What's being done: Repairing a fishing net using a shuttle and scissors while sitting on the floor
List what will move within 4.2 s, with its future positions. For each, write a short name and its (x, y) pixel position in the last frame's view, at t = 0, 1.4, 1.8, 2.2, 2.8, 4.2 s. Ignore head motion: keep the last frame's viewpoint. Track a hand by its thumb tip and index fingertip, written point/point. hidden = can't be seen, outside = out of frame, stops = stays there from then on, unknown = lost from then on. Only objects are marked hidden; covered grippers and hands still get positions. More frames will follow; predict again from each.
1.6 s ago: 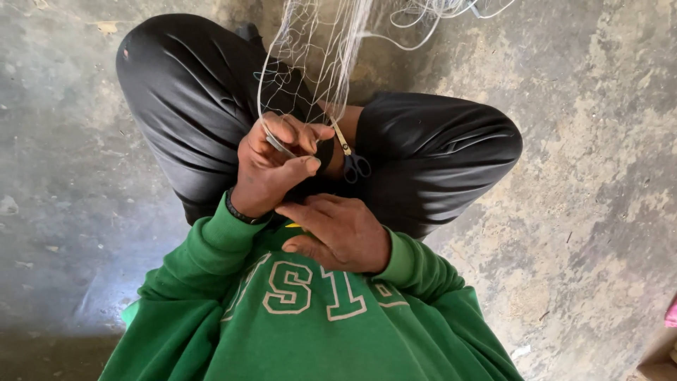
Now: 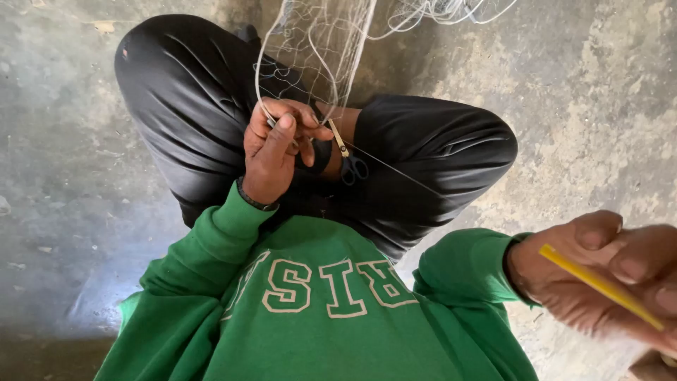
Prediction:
yellow netting shuttle: (603, 288) (334, 134) (473, 233) (420, 349) (301, 282) (298, 153)
white fishing net: (315, 58) (339, 55) (323, 61) (334, 62) (313, 63) (328, 60)
left hand: (286, 117)/(293, 123) (318, 144)/(328, 142) (293, 134)/(291, 130) (308, 132)/(303, 128) (295, 140)/(281, 140) (290, 121)/(297, 142)
right hand: outside/(659, 312) (334, 138)/(334, 126) (497, 249)/(493, 243) (422, 325)/(407, 330) (313, 269)/(309, 275) (309, 141)/(308, 146)

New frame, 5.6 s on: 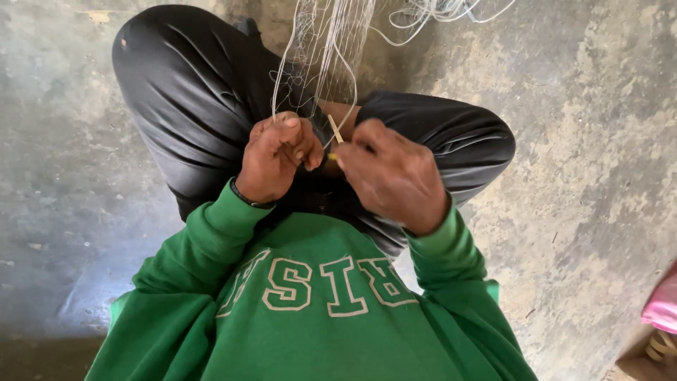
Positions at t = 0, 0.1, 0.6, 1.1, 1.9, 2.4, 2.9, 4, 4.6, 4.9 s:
yellow netting shuttle: (333, 157) (326, 141) (324, 137) (301, 149) (316, 217) (321, 137) (316, 143) (368, 274) (318, 138) (320, 134)
white fishing net: (323, 61) (323, 60) (326, 60) (339, 60) (316, 65) (325, 68) (322, 65) (314, 59) (325, 61) (326, 61)
left hand: (296, 121)/(287, 147) (296, 123)/(289, 150) (296, 123)/(296, 152) (308, 129)/(305, 151) (314, 147)/(297, 133) (312, 159)/(304, 138) (287, 135)/(305, 136) (328, 139)/(302, 139) (307, 121)/(301, 150) (309, 123)/(303, 151)
right hand: (345, 157)/(342, 165) (334, 137)/(332, 142) (325, 134)/(332, 139) (312, 146)/(304, 140) (324, 206)/(320, 207) (326, 131)/(333, 136) (315, 151)/(307, 131) (361, 251)/(355, 265) (330, 136)/(322, 137) (332, 135)/(322, 135)

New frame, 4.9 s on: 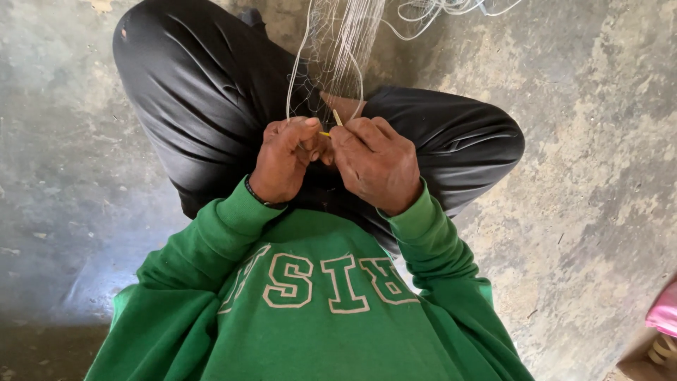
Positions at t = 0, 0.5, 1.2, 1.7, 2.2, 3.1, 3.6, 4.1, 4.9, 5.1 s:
yellow netting shuttle: (326, 134) (311, 199) (307, 212) (298, 156) (299, 151) (291, 160) (287, 160) (297, 165) stops
blue-handled scissors: (338, 120) (338, 120) (338, 120) (338, 120) (345, 139) (348, 151) (341, 135) (343, 131) (340, 133) (341, 139)
white fishing net: (333, 58) (341, 57) (329, 52) (319, 52) (312, 52) (302, 55) stops
left hand: (315, 121)/(308, 150) (310, 118)/(323, 139) (307, 136)/(301, 126) (289, 119)/(291, 125) (306, 123)/(298, 121) (291, 133)/(283, 131) (296, 136)/(290, 130) (301, 136)/(295, 135) (304, 138)/(298, 136) (298, 137)/(292, 137)
right hand: (338, 136)/(327, 135) (313, 199)/(312, 207) (317, 227)/(317, 217) (336, 157)/(340, 153) (348, 160)/(353, 145) (359, 159)/(354, 133) (358, 136)/(351, 117) (363, 131)/(352, 117) stops

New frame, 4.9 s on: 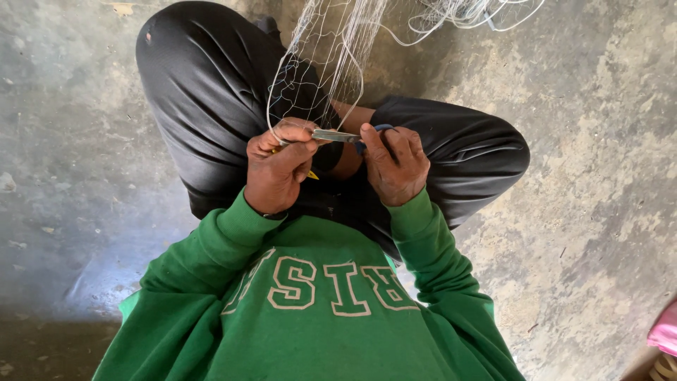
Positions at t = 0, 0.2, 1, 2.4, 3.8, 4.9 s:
yellow netting shuttle: (307, 171) (307, 172) (313, 163) (280, 150) (315, 164) (322, 166)
blue-handled scissors: (353, 138) (355, 143) (337, 178) (329, 164) (362, 182) (342, 152)
white fishing net: (323, 61) (320, 60) (319, 52) (316, 53) (339, 48) (331, 55)
right hand: (370, 136)/(362, 124) (373, 139)/(363, 126) (339, 210)/(331, 182) (330, 192)/(325, 168) (358, 210)/(347, 183) (339, 181)/(336, 159)

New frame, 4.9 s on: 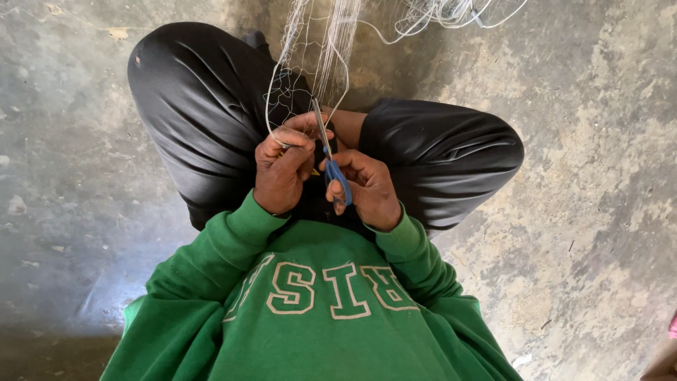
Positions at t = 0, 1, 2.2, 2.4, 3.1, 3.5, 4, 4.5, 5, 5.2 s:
yellow netting shuttle: (313, 171) (297, 164) (311, 166) (312, 166) (312, 167) (295, 161) (296, 162) (308, 167) (302, 162) (302, 162)
blue-handled scissors: (329, 157) (355, 165) (329, 155) (331, 153) (327, 155) (352, 182) (352, 157) (349, 188) (338, 172) (337, 167)
left hand: (310, 145)/(305, 150) (292, 131)/(290, 125) (306, 140)/(300, 142) (307, 140)/(303, 143) (304, 141)/(300, 142) (295, 134)/(289, 130) (291, 128)/(289, 124) (299, 125)/(287, 123) stops
right hand: (331, 185)/(327, 164) (353, 175)/(361, 149) (332, 184)/(325, 164) (332, 180)/(326, 163) (330, 183)/(325, 165) (353, 212)/(350, 186) (357, 171)/(361, 154) (368, 221)/(348, 195) (351, 197)/(338, 179) (352, 194)/(338, 177)

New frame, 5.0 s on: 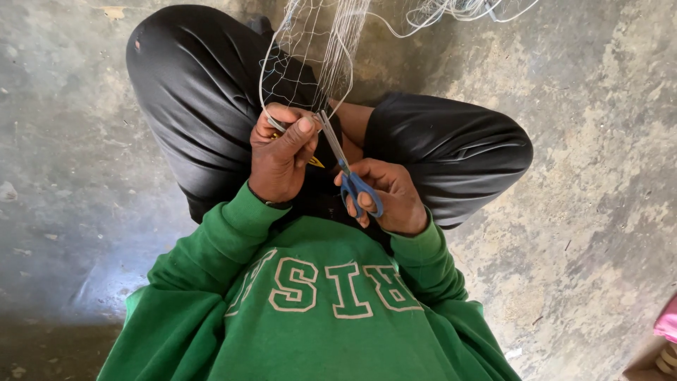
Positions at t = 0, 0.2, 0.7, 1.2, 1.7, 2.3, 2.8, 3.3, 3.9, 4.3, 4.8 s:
yellow netting shuttle: (309, 159) (309, 159) (310, 160) (293, 150) (317, 163) (285, 85) (207, 141) (321, 166) (327, 170) (304, 161) (291, 162)
blue-handled scissors: (347, 170) (346, 166) (344, 163) (368, 166) (352, 151) (362, 160) stops
white fishing net: (313, 58) (314, 58) (313, 58) (307, 57) (340, 44) (374, 53) (355, 22) (328, 19) (363, 44) (354, 40) (358, 50)
left hand: (309, 120)/(294, 121) (312, 122)/(295, 123) (310, 123)/(295, 124) (282, 107)/(289, 113) (318, 121)/(331, 118) (258, 49)/(253, 47) (161, 110)/(150, 102) (312, 120)/(303, 126) (322, 136)/(309, 132) (268, 134)/(260, 127) (263, 119)/(280, 120)
right hand: (360, 198)/(345, 178) (360, 195)/(346, 175) (355, 193)/(345, 172) (366, 191)/(368, 166) (368, 170)/(357, 158) (491, 182)/(468, 198) (546, 131)/(523, 148) (398, 141)/(387, 129) (375, 137)/(373, 131) (396, 114)/(407, 119) (409, 139)/(408, 123)

